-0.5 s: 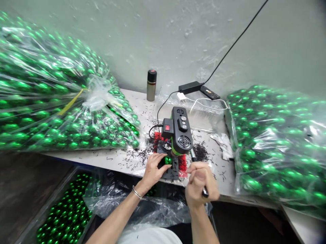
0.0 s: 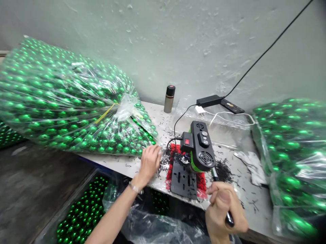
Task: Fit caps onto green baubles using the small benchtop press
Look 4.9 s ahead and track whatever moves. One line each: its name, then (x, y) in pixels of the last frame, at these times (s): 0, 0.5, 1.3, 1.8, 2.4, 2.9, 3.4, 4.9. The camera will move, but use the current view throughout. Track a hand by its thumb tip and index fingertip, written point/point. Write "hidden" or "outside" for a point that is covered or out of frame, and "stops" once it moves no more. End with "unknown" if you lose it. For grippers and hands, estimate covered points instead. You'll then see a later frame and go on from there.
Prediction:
shiny green bauble: hidden (156, 147) (183, 174) (186, 175) (186, 175) (169, 207) hidden hidden
press lever with black grip: (223, 199) (221, 199) (219, 200) (213, 200) (206, 195) (222, 199) (221, 199) (217, 200)
left hand: (161, 154)/(162, 149) (158, 146)/(158, 143) (185, 177)/(183, 168) (187, 179)/(185, 171) (188, 179)/(187, 170) (171, 186)/(169, 170) (158, 139)/(158, 139) (187, 179)/(186, 171)
right hand: (218, 190)/(210, 203) (217, 192)/(211, 206) (214, 194)/(208, 205) (211, 200)/(202, 204) (205, 200)/(197, 203) (219, 190)/(211, 204) (216, 191)/(209, 205) (213, 198)/(205, 206)

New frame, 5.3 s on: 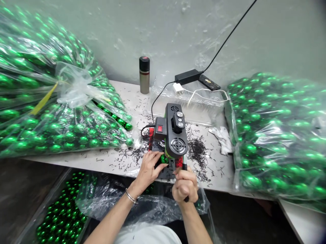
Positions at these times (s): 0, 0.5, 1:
shiny green bauble: (164, 159) (164, 159) (151, 191)
press lever with black grip: (185, 180) (183, 179) (195, 180)
left hand: (165, 162)/(165, 155) (165, 162)/(165, 154) (151, 195)/(153, 181)
right hand: (183, 187)/(175, 186) (181, 184)/(174, 186) (192, 174)/(185, 189)

